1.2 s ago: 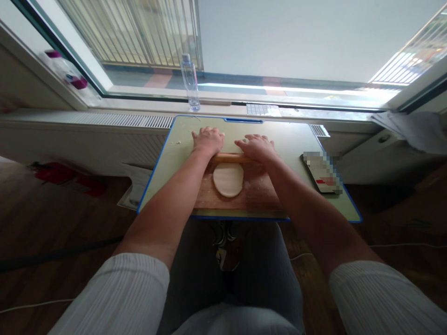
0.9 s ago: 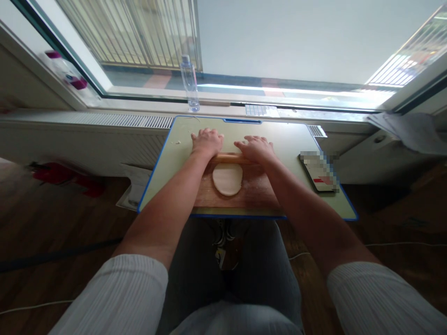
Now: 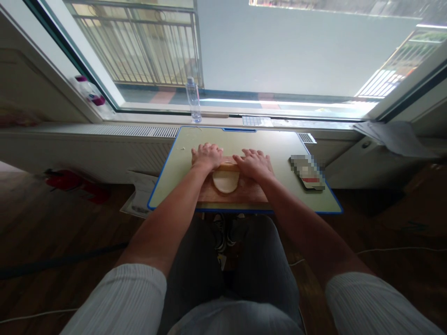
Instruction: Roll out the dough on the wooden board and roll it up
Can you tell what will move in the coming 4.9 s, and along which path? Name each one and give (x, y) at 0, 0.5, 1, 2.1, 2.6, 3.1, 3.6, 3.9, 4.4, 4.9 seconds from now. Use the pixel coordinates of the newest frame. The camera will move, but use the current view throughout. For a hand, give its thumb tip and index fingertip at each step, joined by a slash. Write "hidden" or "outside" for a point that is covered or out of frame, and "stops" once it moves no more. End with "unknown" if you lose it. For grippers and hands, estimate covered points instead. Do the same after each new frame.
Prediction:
wooden rolling pin: (228, 167) (229, 173) (229, 179) (231, 183) (229, 177) (229, 173) (228, 169) (228, 167) stops
left hand: (221, 149)/(219, 151) (220, 158)/(219, 157) (219, 170)/(218, 163) (217, 177)/(216, 168) (216, 166)/(218, 163) (218, 159)/(219, 158) (221, 154)/(220, 152) (221, 151)/(220, 150) (220, 145)/(218, 147) (220, 147)/(218, 149)
right hand: (235, 155)/(242, 151) (236, 165)/(243, 160) (238, 176)/(248, 165) (237, 186)/(249, 172) (237, 173)/(247, 164) (236, 165)/(244, 160) (234, 158)/(240, 153) (233, 155)/(240, 151) (233, 149)/(241, 147) (233, 151)/(241, 148)

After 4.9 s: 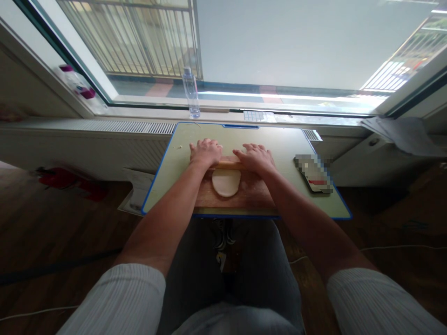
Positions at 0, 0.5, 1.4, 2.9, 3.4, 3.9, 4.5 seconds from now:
wooden rolling pin: (228, 165) (229, 168) (230, 174) (233, 187) (232, 177) (230, 169) (229, 172)
left hand: (221, 146)/(218, 147) (221, 148)/(220, 150) (219, 159)/(217, 155) (220, 183)/(216, 168) (220, 167)/(218, 158) (226, 154)/(221, 148) (226, 155)/(221, 150)
right hand: (235, 150)/(243, 146) (235, 153)/(244, 148) (239, 164)/(245, 159) (243, 191)/(253, 174) (245, 171)/(250, 163) (241, 158)/(243, 150) (238, 158)/(236, 150)

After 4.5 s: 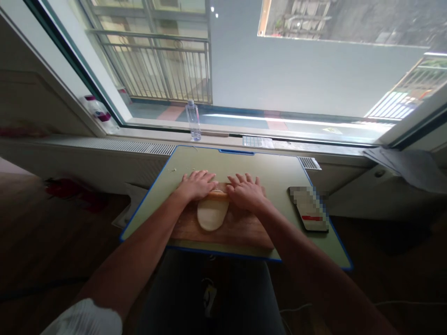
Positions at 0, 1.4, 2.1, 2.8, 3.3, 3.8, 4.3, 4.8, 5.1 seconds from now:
wooden rolling pin: (219, 196) (220, 196) (218, 197) (218, 200) (219, 206) (219, 199) (220, 190) (219, 193) (219, 198)
left hand: (216, 180)/(214, 173) (217, 179)/(217, 174) (215, 182)/(215, 176) (212, 186)/(209, 186) (212, 190)/(213, 185) (212, 178)/(212, 175) (210, 167)/(209, 168) (210, 170)/(209, 171) (210, 174)/(210, 176)
right hand: (228, 184)/(228, 174) (229, 183)/(236, 175) (228, 186)/(235, 177) (227, 189)/(231, 182) (227, 193)/(232, 184) (226, 183)/(233, 175) (227, 173)/(236, 169) (228, 178)/(236, 172) (229, 182)/(235, 175)

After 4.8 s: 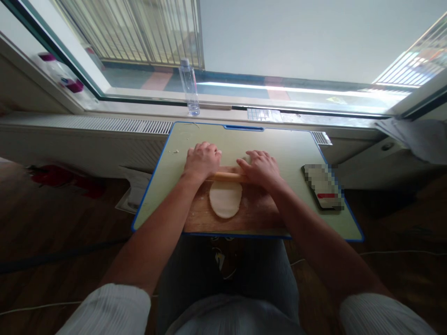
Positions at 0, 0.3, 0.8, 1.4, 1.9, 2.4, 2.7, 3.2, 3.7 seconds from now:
wooden rolling pin: (229, 177) (230, 182) (230, 189) (231, 198) (231, 209) (231, 216) (231, 212) (231, 196) (230, 184)
left hand: (219, 152)/(217, 153) (220, 157)/(218, 158) (219, 171)/(218, 165) (219, 187)/(219, 174) (215, 210)/(217, 189) (213, 226)/(215, 203) (216, 213)/(216, 192) (219, 187)/(219, 173) (223, 165)/(221, 158)
right hand: (239, 160)/(246, 153) (240, 165)/(246, 157) (241, 179)/(246, 168) (243, 196)/(249, 181) (241, 221)/(249, 195) (240, 239)/(250, 208) (240, 226)/(249, 198) (240, 199)/(249, 179) (237, 177)/(246, 164)

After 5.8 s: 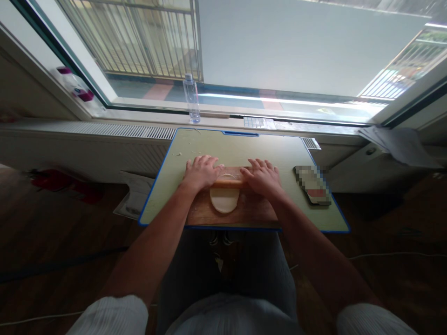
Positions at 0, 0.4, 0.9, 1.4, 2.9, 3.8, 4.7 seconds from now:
left hand: (222, 165)/(218, 160) (222, 173)/(218, 166) (223, 172)/(216, 163) (219, 162)/(214, 158) (218, 169)/(215, 165) (213, 162)/(211, 164) (211, 149)/(211, 150)
right hand: (243, 168)/(249, 159) (245, 176)/(249, 166) (240, 172)/(249, 161) (238, 167)/(244, 159) (240, 176)/(245, 166) (238, 169)/(242, 159) (238, 157)/(244, 150)

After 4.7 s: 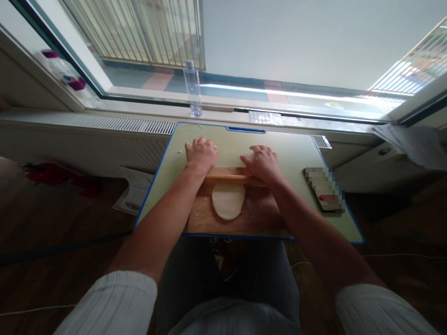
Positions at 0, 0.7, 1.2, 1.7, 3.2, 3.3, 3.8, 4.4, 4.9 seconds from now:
wooden rolling pin: (230, 179) (230, 183) (230, 187) (231, 193) (235, 210) (235, 209) (235, 199) (238, 187) (238, 181)
left hand: (214, 147)/(213, 147) (216, 152)/(215, 153) (218, 161)/(216, 159) (218, 169)/(217, 164) (219, 200)/(222, 184) (219, 197)/(221, 181) (225, 178)/(225, 165) (230, 157)/(228, 153) (231, 149)/(230, 148)
right hand: (243, 156)/(250, 149) (243, 163)/(249, 157) (241, 169)/(248, 162) (243, 176)/(250, 164) (248, 211)/(258, 191) (249, 210)/(258, 190) (250, 194)/(257, 181) (251, 174)/(258, 165) (253, 167)/(260, 159)

